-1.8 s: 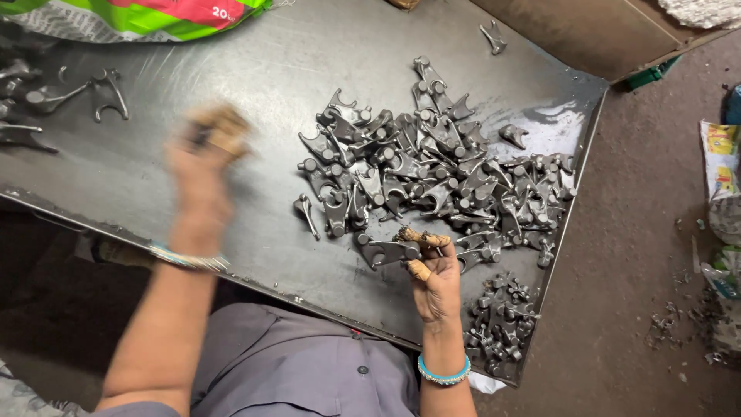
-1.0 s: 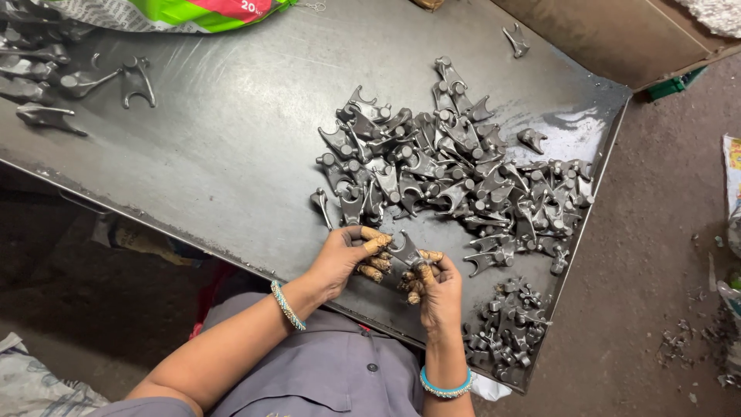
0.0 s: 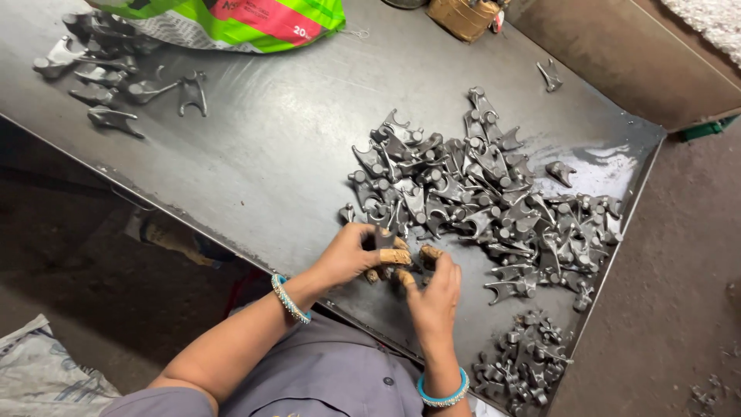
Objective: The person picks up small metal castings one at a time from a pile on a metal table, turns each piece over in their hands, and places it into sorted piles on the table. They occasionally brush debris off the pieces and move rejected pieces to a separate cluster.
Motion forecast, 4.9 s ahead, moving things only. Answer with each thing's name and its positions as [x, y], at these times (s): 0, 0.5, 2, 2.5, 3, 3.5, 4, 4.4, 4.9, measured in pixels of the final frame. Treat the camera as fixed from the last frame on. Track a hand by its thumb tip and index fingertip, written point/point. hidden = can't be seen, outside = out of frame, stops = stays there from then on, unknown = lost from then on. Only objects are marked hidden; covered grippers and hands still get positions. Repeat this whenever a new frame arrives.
grey metal fork casting: hidden hidden [411, 264] [427, 279] [447, 289] [448, 286] [437, 289] [438, 296] [442, 288]
grey metal fork casting: [347, 214] [347, 214] [347, 214] [368, 233] [389, 248] [396, 267] hidden hidden hidden
left hand: [400, 252]/[399, 249] [400, 259]/[403, 257] [379, 179]/[371, 121] [371, 252]/[373, 208] [395, 274]/[386, 228] [406, 262]/[411, 254] [410, 249]/[425, 264] [414, 254]/[427, 270] [410, 248]/[425, 263]
right hand: [404, 275]/[427, 255] [404, 274]/[422, 254] [405, 272]/[419, 255] [416, 287]/[432, 273] [471, 294]/[476, 272] [470, 294]/[474, 271] [443, 304]/[447, 281] [441, 311]/[451, 290] [451, 300]/[443, 292]

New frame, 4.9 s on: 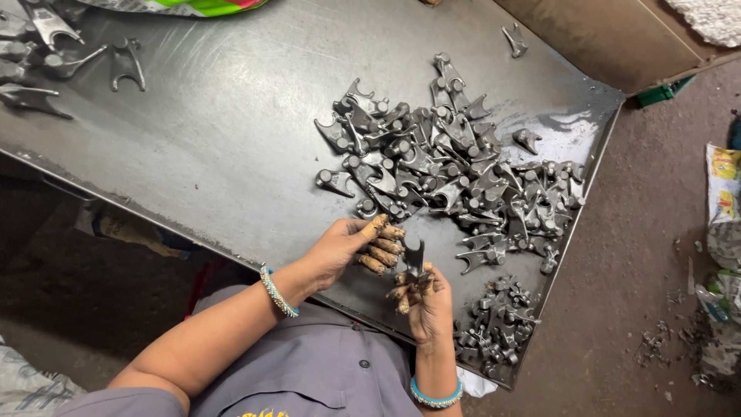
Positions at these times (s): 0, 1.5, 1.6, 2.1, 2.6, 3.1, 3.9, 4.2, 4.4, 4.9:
grey metal fork casting: [415, 261] [445, 269] [487, 295] hidden hidden hidden hidden hidden hidden hidden
grey metal fork casting: hidden [393, 224] [393, 224] [393, 224] [420, 257] [442, 269] [453, 268] [445, 265] stops
left hand: [379, 223]/[395, 237] [353, 250]/[346, 203] [355, 252]/[350, 205] [358, 252]/[351, 204] [374, 258]/[355, 221] [363, 248]/[357, 227] [353, 250]/[347, 234] [354, 252]/[351, 237] stops
right hand: [423, 271]/[415, 264] [425, 263]/[439, 260] [466, 286]/[483, 287] [419, 261]/[431, 237] [418, 279]/[432, 267] [441, 287]/[448, 281] [448, 283]/[471, 278] [438, 283]/[458, 283] [431, 282]/[450, 286] [432, 284]/[450, 286]

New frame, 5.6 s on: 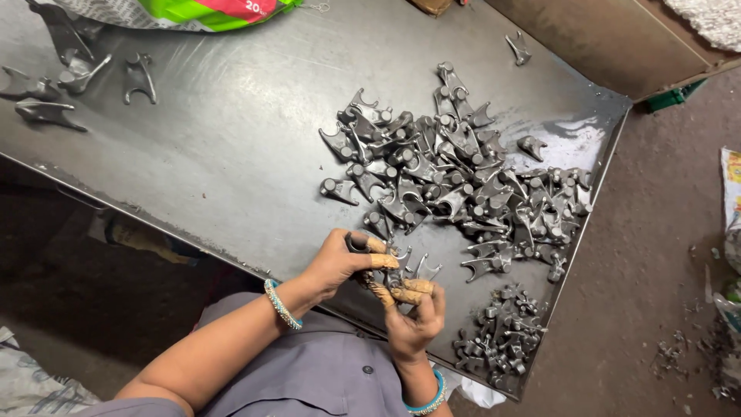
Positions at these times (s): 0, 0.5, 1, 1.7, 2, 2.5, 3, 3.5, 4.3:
grey metal fork casting: [358, 244] [353, 240] [338, 220] [315, 191] [333, 226] [374, 251] [368, 256] [296, 207] [319, 231]
grey metal fork casting: [394, 273] [393, 269] outside hidden hidden hidden hidden hidden hidden
grey metal fork casting: [418, 272] [418, 272] [418, 272] [430, 266] [436, 268] [422, 275] [407, 268] [307, 201] [330, 234]
grey metal fork casting: [391, 255] [391, 255] [391, 255] [391, 255] [391, 255] [397, 258] [402, 261] [406, 263] [442, 274]
left hand: [387, 259]/[390, 254] [384, 253]/[386, 249] outside [327, 177]/[334, 171] [354, 222]/[361, 222] [396, 253]/[405, 244] [385, 245]/[392, 246] [295, 170]/[316, 174] [348, 221]/[349, 192]
right hand: [385, 291]/[403, 288] [386, 290]/[406, 284] [394, 266]/[429, 242] [419, 281]/[445, 265] [425, 279]/[448, 268] [435, 288]/[433, 275] [428, 277]/[414, 278] [410, 263]/[421, 252] [458, 273]/[458, 255]

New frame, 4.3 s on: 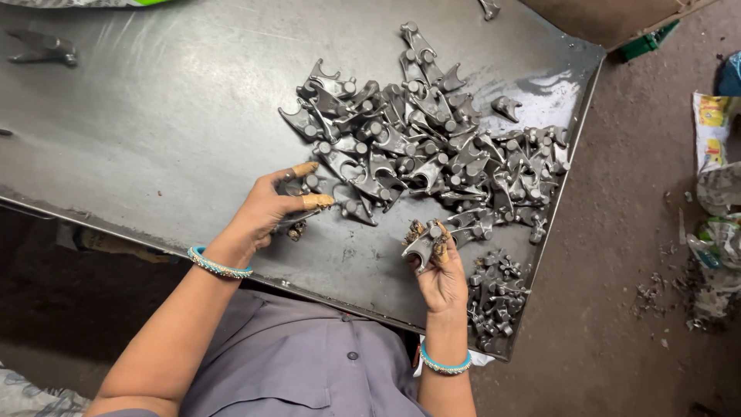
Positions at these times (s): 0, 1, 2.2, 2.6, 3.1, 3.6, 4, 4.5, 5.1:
grey metal fork casting: [291, 215] [350, 253] [309, 259] [63, 104] [17, 83] stops
grey metal fork casting: [295, 219] [352, 256] [312, 261] [58, 95] hidden hidden hidden hidden hidden
grey metal fork casting: [423, 247] [431, 231] [345, 232] [57, 90] outside outside outside hidden hidden
grey metal fork casting: [353, 205] hidden hidden [360, 225] [379, 245] [391, 250] [388, 256] [303, 138] hidden
grey metal fork casting: [302, 185] [328, 208] [328, 208] [328, 208] [328, 208] [339, 216] [352, 241] [262, 133] outside
left hand: [320, 202]/[320, 172] [374, 228]/[384, 222] [334, 218]/[345, 219] outside/[37, 58] [258, 148]/[224, 113] [344, 226]/[339, 207] [376, 238]/[374, 230] [321, 120]/[310, 123] outside
right hand: [440, 243]/[439, 225] [438, 247]/[454, 228] [367, 254]/[375, 229] [341, 250]/[357, 232] [376, 260]/[397, 249] [389, 265]/[412, 255] [387, 266]/[410, 255] [368, 204]/[385, 180] [371, 202]/[384, 185]

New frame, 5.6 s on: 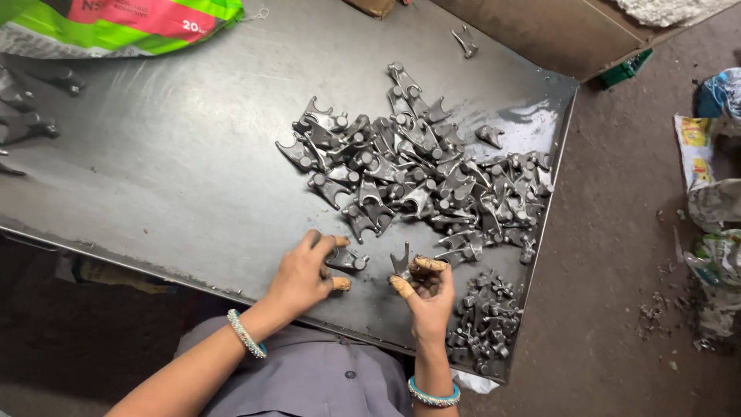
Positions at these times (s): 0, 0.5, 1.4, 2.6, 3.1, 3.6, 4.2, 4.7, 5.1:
grey metal fork casting: [346, 261] [376, 263] [340, 259] [339, 271] [355, 270] [343, 261] [315, 254] [331, 265] [348, 271]
grey metal fork casting: [402, 264] [417, 277] [400, 274] [411, 270] [399, 269] [348, 257] [320, 249] [331, 261] [345, 270]
grey metal fork casting: [461, 251] [461, 251] [461, 251] [461, 251] [461, 251] [461, 247] [404, 278] [412, 276] [398, 271]
left hand: [345, 280]/[343, 243] [376, 270]/[379, 254] [339, 234]/[345, 233] [341, 249]/[347, 248] [355, 247]/[364, 245] [335, 217]/[360, 234] [305, 210]/[334, 226] [324, 221]/[356, 242] [348, 235]/[372, 249]
right hand: [397, 278]/[418, 262] [429, 285]/[422, 276] [398, 287]/[422, 270] [391, 284]/[411, 284] [409, 278]/[409, 275] [457, 235]/[478, 228] [391, 286]/[409, 268] [432, 280]/[434, 255] [414, 271]/[422, 252]

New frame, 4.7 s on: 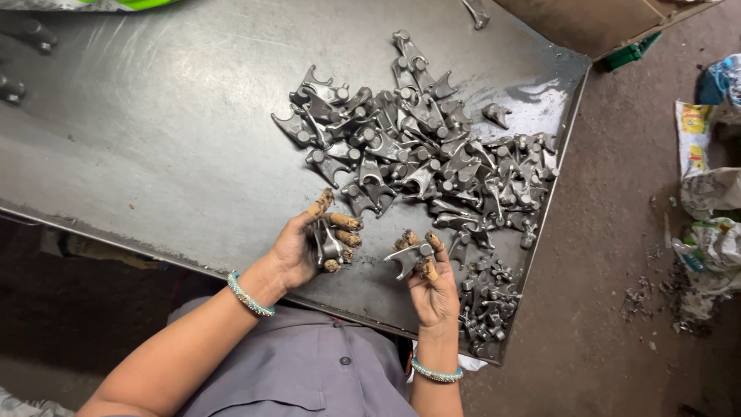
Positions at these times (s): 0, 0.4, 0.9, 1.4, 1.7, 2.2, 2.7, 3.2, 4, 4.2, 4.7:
grey metal fork casting: [328, 244] [345, 251] [321, 243] [315, 203] [314, 202] [323, 209] [315, 209] outside hidden hidden hidden
grey metal fork casting: [328, 241] [343, 250] [320, 241] [309, 202] [309, 201] [319, 209] [312, 208] outside hidden hidden hidden
grey metal fork casting: [410, 257] [396, 253] [339, 247] [306, 203] [304, 202] [316, 209] [311, 209] outside hidden hidden hidden
grey metal fork casting: [461, 246] [461, 246] [464, 245] [423, 242] [382, 257] [372, 260] [373, 252] [369, 266] [378, 251] [333, 207] outside
left hand: [321, 200]/[354, 222] [346, 215]/[370, 229] [321, 206]/[350, 219] [297, 167]/[332, 172] [294, 166]/[332, 171] [303, 181]/[340, 178] [292, 170]/[329, 171] outside [363, 245]/[361, 234] [344, 193]/[345, 197] outside
right hand: [430, 262]/[433, 237] [413, 253]/[421, 233] [437, 241]/[459, 231] [410, 240]/[435, 227] [380, 251]/[400, 237] [356, 253]/[371, 235] [365, 240]/[381, 225] [382, 273]/[383, 244] [375, 261]/[396, 242] [401, 222]/[411, 206] [424, 184]/[418, 152]

